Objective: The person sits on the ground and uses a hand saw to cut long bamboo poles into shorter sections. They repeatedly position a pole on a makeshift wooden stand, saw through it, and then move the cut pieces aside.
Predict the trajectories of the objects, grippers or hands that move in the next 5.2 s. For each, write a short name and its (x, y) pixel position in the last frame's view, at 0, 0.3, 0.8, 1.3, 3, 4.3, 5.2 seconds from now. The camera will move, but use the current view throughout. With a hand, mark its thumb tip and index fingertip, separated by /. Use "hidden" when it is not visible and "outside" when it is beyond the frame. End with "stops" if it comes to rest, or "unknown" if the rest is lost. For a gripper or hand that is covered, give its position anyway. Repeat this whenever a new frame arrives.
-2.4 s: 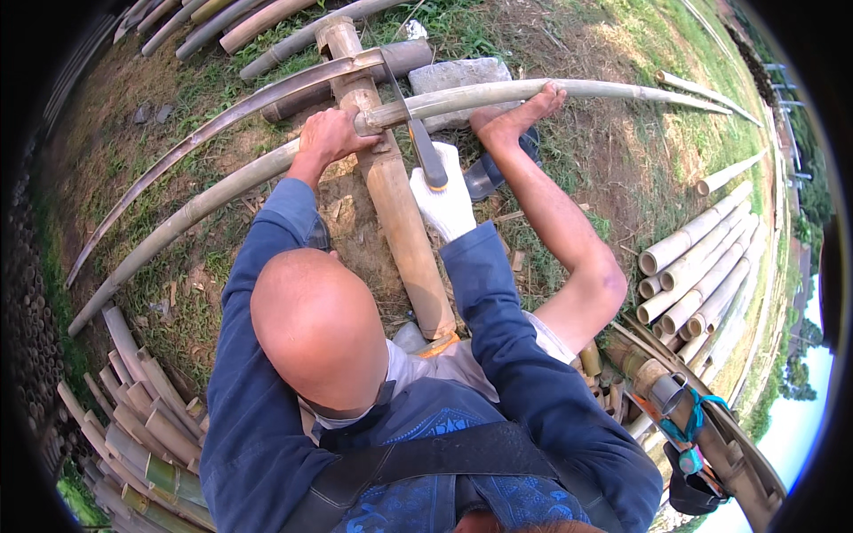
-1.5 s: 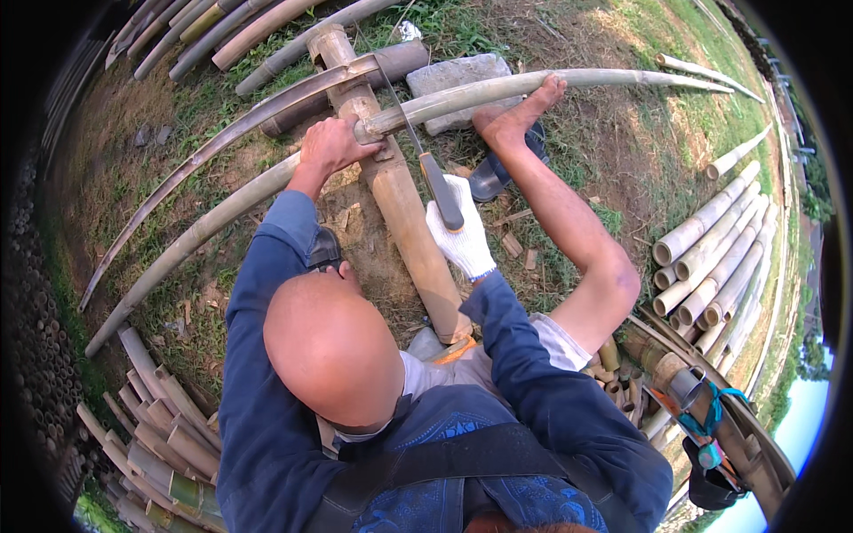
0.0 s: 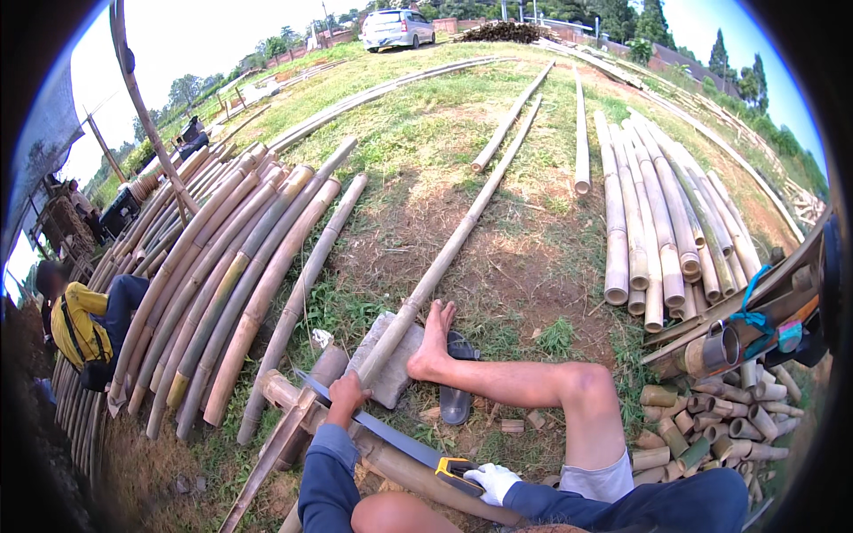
hand saw with yellow and black handle: (407, 444) (402, 449) (416, 447) (438, 466) (457, 466) stops
long pale bamboo pole: (456, 243) (447, 247) (437, 241) (445, 236) (584, 310) (681, 220) (684, 166)
left hand: (371, 394)/(351, 376) (367, 391)/(350, 372) (348, 367)/(334, 346) (351, 375)/(336, 355) outside (501, 492)/(449, 443) (390, 505)/(371, 479)
right hand: (478, 492)/(466, 478) (472, 504)/(459, 492) (491, 496)/(474, 488) (490, 504)/(474, 495) (535, 406)/(520, 398) (682, 236)/(650, 234) (679, 161)/(697, 154)

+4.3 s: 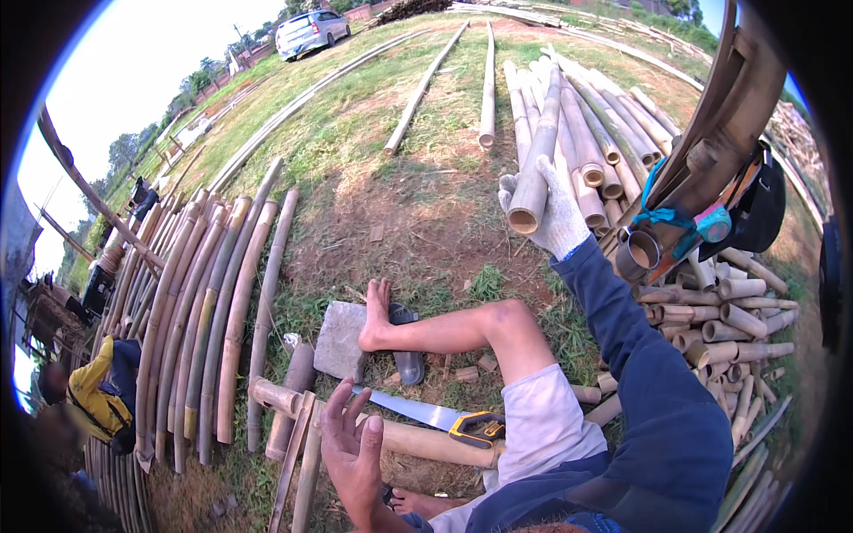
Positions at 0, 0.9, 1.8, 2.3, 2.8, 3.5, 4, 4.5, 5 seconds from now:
long pale bamboo pole: (542, 147) (547, 94) hidden hidden hidden hidden hidden hidden hidden
greenish bamboo pole: (307, 486) (307, 486) (307, 486) (311, 473) (324, 372) (341, 364) (350, 345) (369, 318) (358, 331)
left hand: (379, 415)/(344, 385) (327, 446)/(315, 431) outside (309, 517)/(315, 503) outside/(296, 530) (332, 459)/(306, 446) (331, 498)/(295, 485) (345, 469)/(320, 462) (351, 473)/(320, 463)
right hand: (542, 162)/(518, 170) (539, 92)/(558, 78) (375, 440)/(366, 420) (335, 461)/(337, 450) (361, 222)/(364, 230) (338, 346)/(341, 353) (360, 312)/(358, 320) (361, 296)/(370, 286) (308, 432)/(286, 412)

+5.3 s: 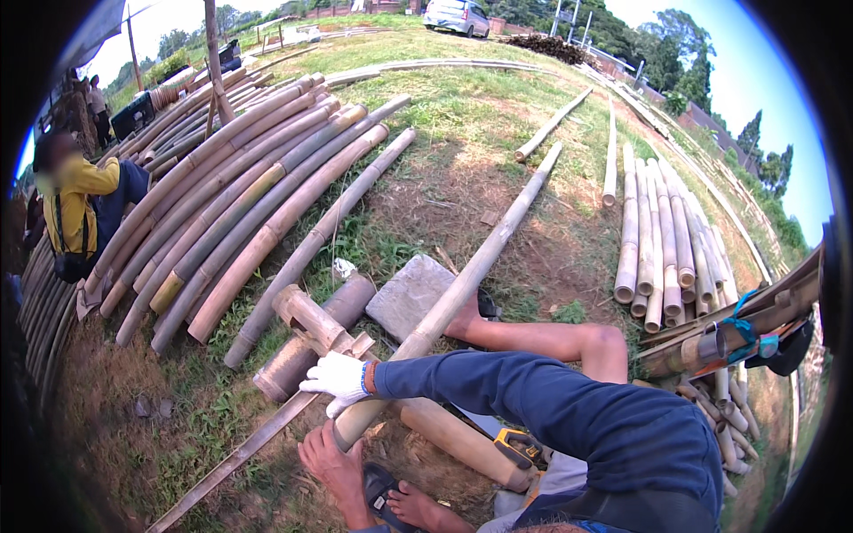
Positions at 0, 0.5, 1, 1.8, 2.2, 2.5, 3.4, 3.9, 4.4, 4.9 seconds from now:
greenish bamboo pole: (457, 296) (481, 300) stops
split bamboo strip: (247, 450) (285, 461) (237, 502) (549, 234) (526, 281) (525, 270) (468, 300) (419, 311) (446, 292) (476, 274)
left hand: (362, 444)/(331, 422) (268, 476)/(268, 457) (224, 529)/(192, 460) (432, 450)/(411, 411) (433, 429)/(417, 393) (428, 414)/(408, 382) (390, 401)/(372, 378) (373, 383)/(351, 357) (366, 393)/(348, 373) (370, 411)/(353, 393)
right hand: (331, 401)/(310, 380) (394, 378)/(365, 365) (440, 483)/(423, 457) (473, 324)/(452, 316) (492, 276)/(487, 286) (511, 234)/(501, 241) (458, 292)/(444, 300) (435, 266)/(426, 269) (452, 270)/(440, 274) (443, 282)/(456, 279)

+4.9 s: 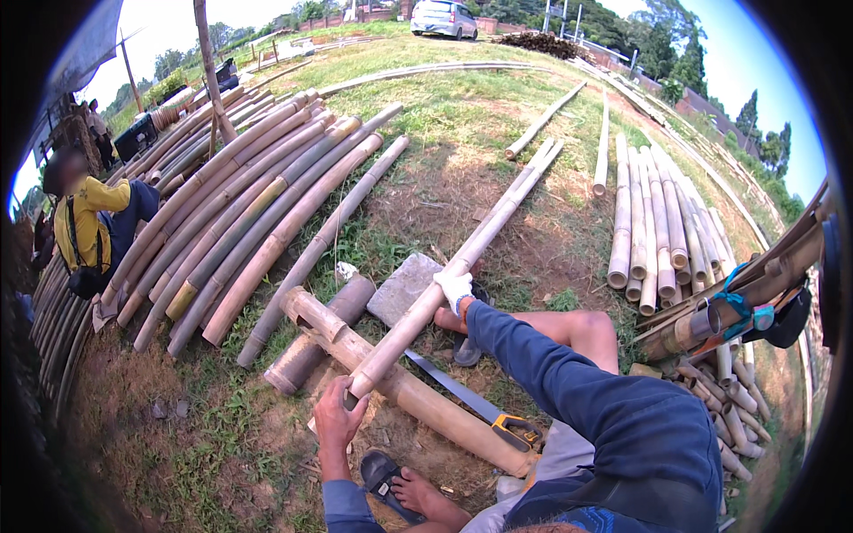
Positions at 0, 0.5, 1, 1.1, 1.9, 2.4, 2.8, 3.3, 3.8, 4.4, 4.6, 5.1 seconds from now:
hand saw with yellow and black handle: (473, 401) (473, 401) (473, 401) (473, 401) (473, 401) (473, 401) (473, 401) (473, 401) (473, 401) (483, 403) (483, 402) (501, 422)
greenish bamboo pole: (460, 276) (460, 276) (460, 276) (460, 276) (441, 276) (460, 259) (457, 268) (445, 281) (447, 297) (453, 300) (445, 302) (456, 291)
split bamboo strip: (460, 263) (467, 269) (467, 271) (466, 270) (455, 267) (476, 254) (460, 265) (450, 265) (454, 274) (454, 274) (449, 279) (450, 269)
left hand: (371, 397)/(355, 380) (379, 392)/(360, 377) (392, 393)/(373, 377) (391, 391)/(371, 375) (359, 420)/(327, 394) (393, 386)/(359, 363) (382, 377)/(364, 361) (378, 370)/(358, 351) (388, 372)/(364, 353) (400, 372)/(362, 345) (403, 362)/(367, 341) (389, 357)/(371, 343)
right hand: (437, 276)/(451, 272) (442, 268)/(471, 265) (449, 262)/(473, 258) (450, 262)/(473, 258) (432, 278)/(445, 273) (454, 257)/(481, 255) (426, 278)/(465, 273) (419, 279)/(462, 273) (416, 333)/(437, 315) (515, 457)/(517, 429) (518, 453)/(518, 431) (541, 448)/(540, 437)

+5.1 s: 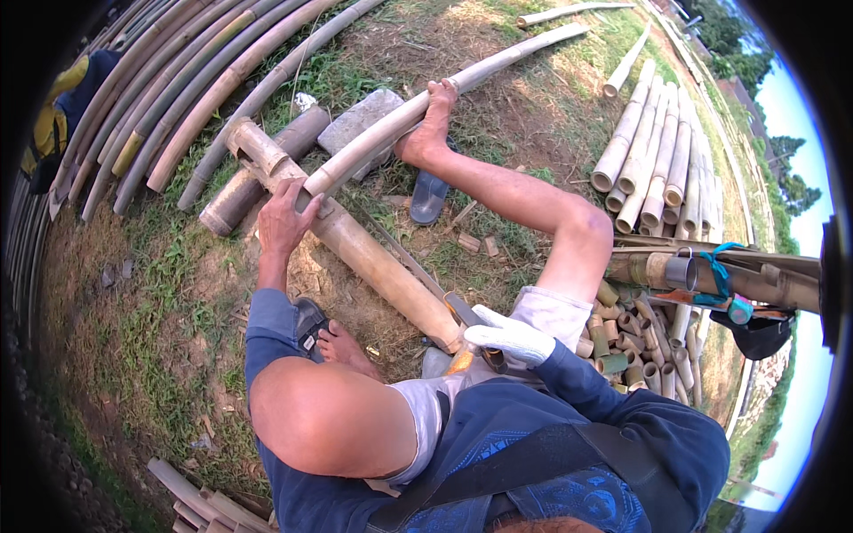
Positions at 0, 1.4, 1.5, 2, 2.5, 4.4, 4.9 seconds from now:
hand saw with yellow and black handle: (433, 289) (457, 297) (456, 292) (461, 297) (466, 299) (328, 205) (316, 188)
greenish bamboo pole: (407, 127) (438, 101) (433, 98) (439, 105) (432, 109) (401, 122) (402, 111)
split bamboo strip: (413, 109) (456, 84) (451, 81) (461, 91) (460, 89) (394, 130) (394, 130)
left hand: (325, 196)/(308, 179) (322, 189)/(301, 179) (322, 190)/(301, 180) (323, 191)/(302, 179) (323, 194)/(301, 184) (298, 233)/(278, 218) (297, 227)/(276, 212)
right hand: (471, 332)/(473, 318) (491, 345)/(482, 340) (495, 345)/(487, 348) (494, 352)/(486, 353) (510, 359)/(495, 345) (358, 257)/(356, 256) (358, 223)/(349, 227)

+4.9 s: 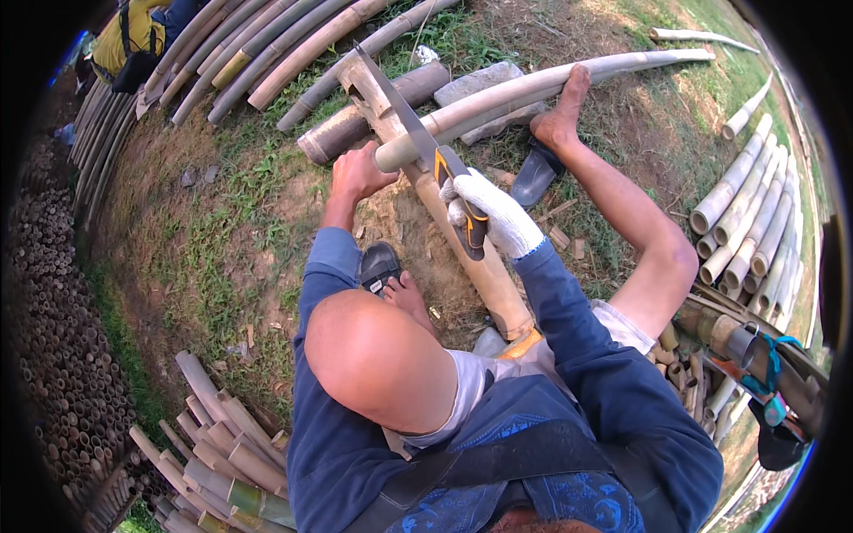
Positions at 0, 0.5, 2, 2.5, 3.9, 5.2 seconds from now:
hand saw with yellow and black handle: (424, 143) (459, 163) (436, 190) (412, 180) (438, 251) (401, 175)
greenish bamboo pole: (522, 88) (536, 87) (540, 88) (505, 110) (477, 116) (490, 114)
left hand: (394, 174)/(376, 154) (396, 176)/(377, 157) (378, 186)/(356, 164) (378, 193)/(358, 175) (372, 199)/(353, 177) (377, 193)/(356, 175)
right hand: (458, 187)/(448, 189) (477, 231)/(474, 220) (460, 274)/(462, 236) (434, 256)/(445, 222) (460, 326)/(468, 292) (419, 245)/(428, 206)

